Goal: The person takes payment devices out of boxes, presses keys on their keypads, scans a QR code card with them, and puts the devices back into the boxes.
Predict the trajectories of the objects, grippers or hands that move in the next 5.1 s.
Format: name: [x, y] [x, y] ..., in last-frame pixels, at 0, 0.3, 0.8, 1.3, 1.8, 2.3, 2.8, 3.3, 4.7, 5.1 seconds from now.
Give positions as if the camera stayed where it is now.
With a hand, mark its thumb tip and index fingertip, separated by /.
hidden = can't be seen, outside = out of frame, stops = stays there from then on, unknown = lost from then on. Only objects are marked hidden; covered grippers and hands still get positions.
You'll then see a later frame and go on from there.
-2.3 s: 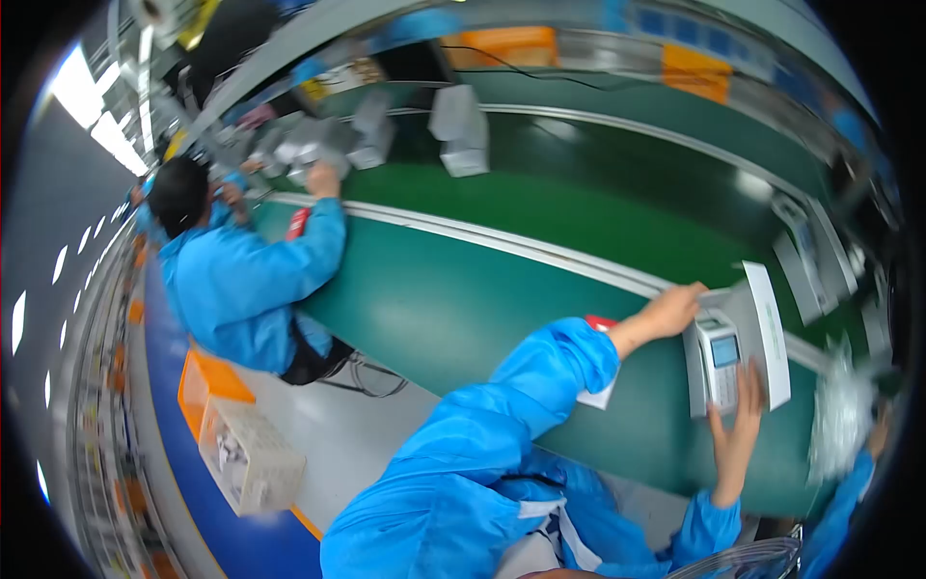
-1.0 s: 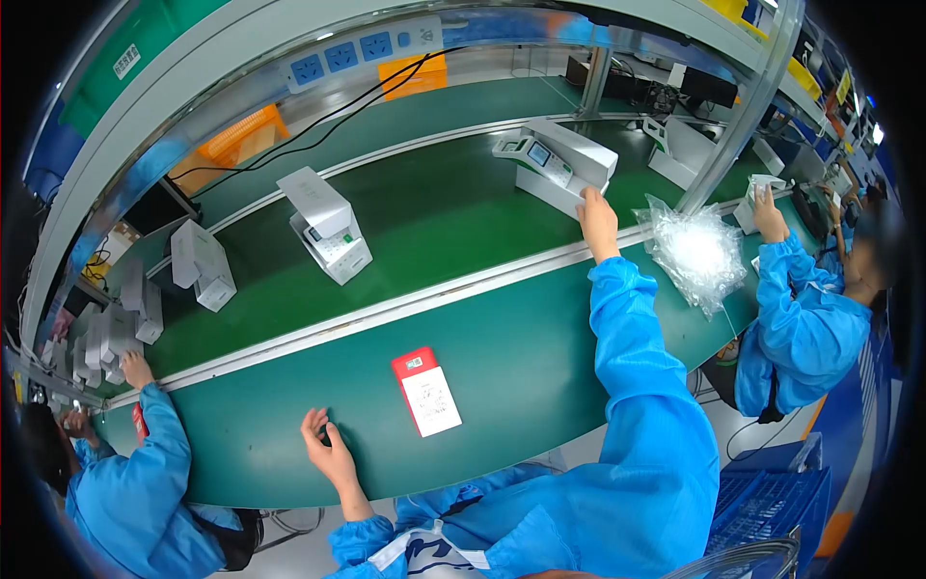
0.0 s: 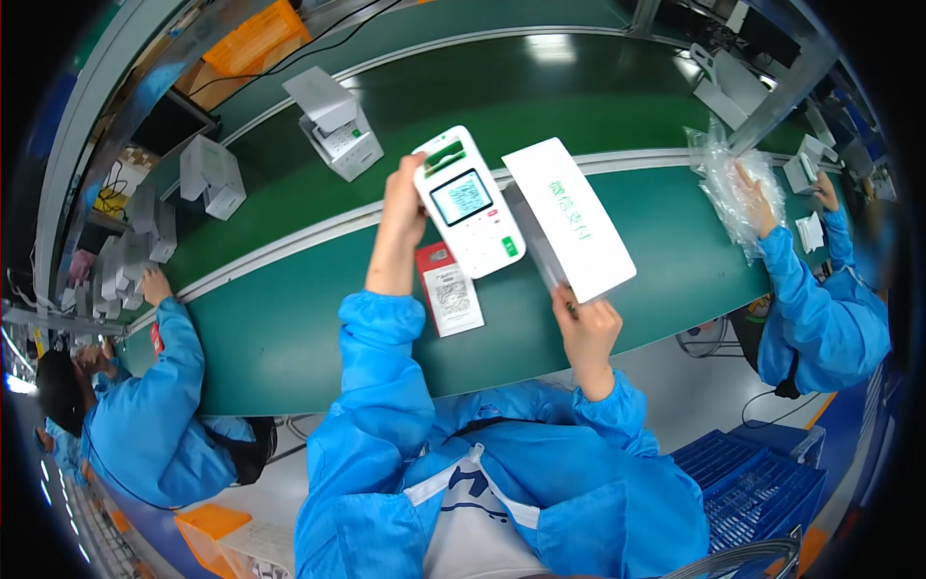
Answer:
white payment device with keypad: [467, 201] [453, 270] [423, 273] [417, 271] [427, 262] [432, 262] stops
left hand: [421, 153]/[441, 170] [401, 213]/[415, 239] [437, 341]/[403, 256] [432, 347]/[399, 257] [439, 345]/[408, 250] [442, 341]/[409, 250] [441, 350]/[414, 250] [450, 337]/[427, 257] [458, 335]/[410, 255] [462, 334]/[412, 257]
right hand: [557, 292]/[565, 285] [512, 304]/[513, 266] [460, 271]/[461, 232] [444, 305]/[454, 230] [455, 300]/[468, 224] [458, 297]/[469, 225] [463, 297]/[474, 225] [465, 288]/[471, 227] [463, 298]/[474, 227] [461, 302]/[470, 229]

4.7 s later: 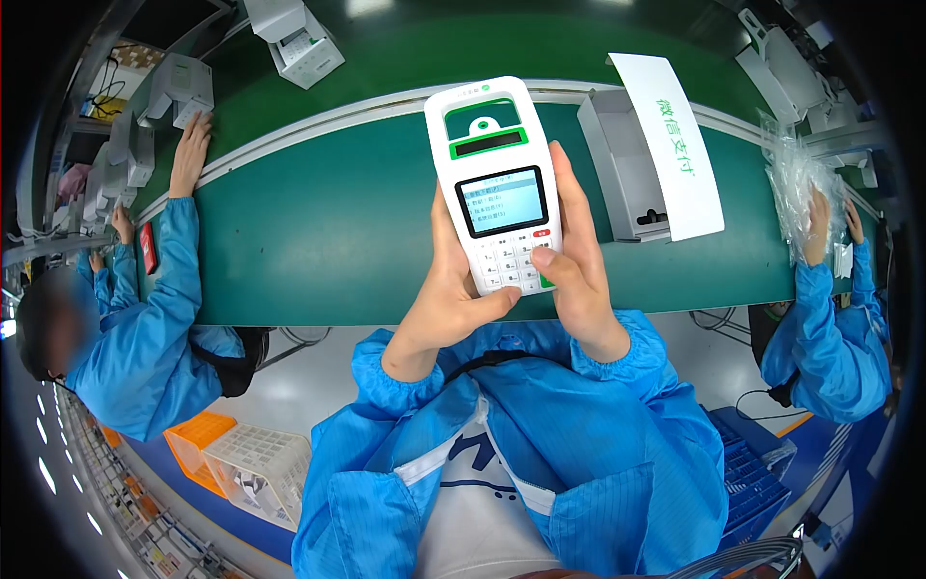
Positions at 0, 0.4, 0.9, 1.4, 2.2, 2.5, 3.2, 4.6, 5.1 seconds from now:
white payment device with keypad: [496, 191] [495, 191] [495, 192] [496, 189] [498, 191] [495, 190] [516, 192] [534, 211] [654, 184]
left hand: [508, 289]/[454, 167] [515, 289]/[458, 171] [506, 288]/[451, 169] [506, 284]/[452, 166] [510, 287]/[457, 168] [506, 281]/[460, 167] [518, 247]/[477, 171] [499, 209]/[504, 186] [577, 89]/[569, 77]
right hand: [534, 247]/[557, 149] [525, 249]/[550, 149] [532, 252]/[548, 148] [530, 259]/[545, 148] [531, 260]/[548, 150] [545, 277]/[544, 152] [555, 205]/[522, 177] [568, 237]/[553, 182] [642, 244]/[709, 192]

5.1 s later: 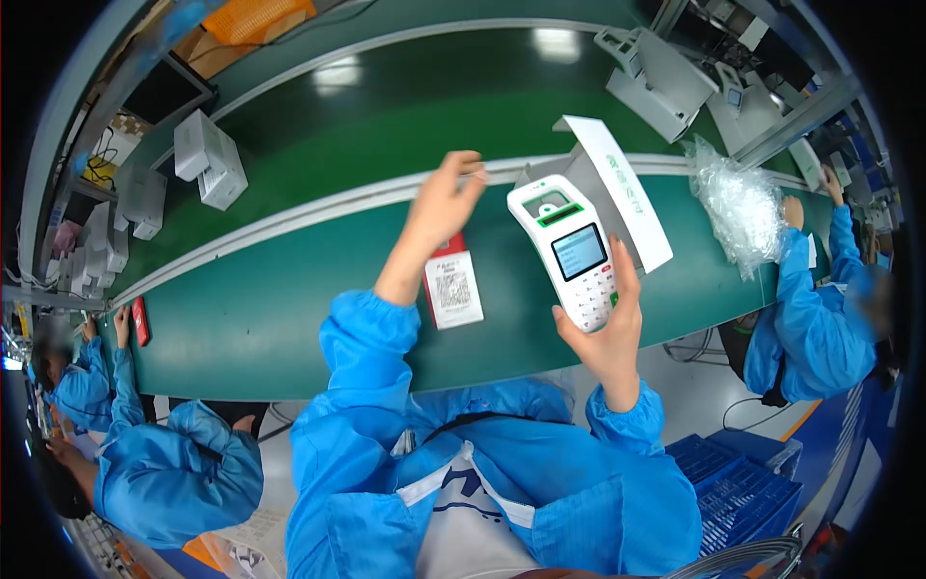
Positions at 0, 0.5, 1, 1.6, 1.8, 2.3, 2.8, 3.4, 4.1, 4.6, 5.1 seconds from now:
white cardboard box with lid: [605, 195] [605, 202] [440, 135] [351, 112] stops
white payment device with keypad: [572, 250] [592, 210] [441, 162] [370, 120] [370, 120] [370, 120] [370, 120] [370, 120] hidden hidden hidden
left hand: [492, 173]/[488, 160] [551, 170]/[555, 161] [399, 132]/[384, 116] [365, 312]/[352, 296] [380, 303]/[370, 288] [382, 303]/[372, 288] [387, 309]/[379, 293] [393, 306]/[390, 293] [393, 299]/[396, 290] stops
right hand: [569, 309]/[625, 245] [599, 255]/[623, 192] [508, 195]/[493, 172] [506, 171]/[493, 145] [559, 178]/[554, 159] [786, 547]/[798, 559] unknown

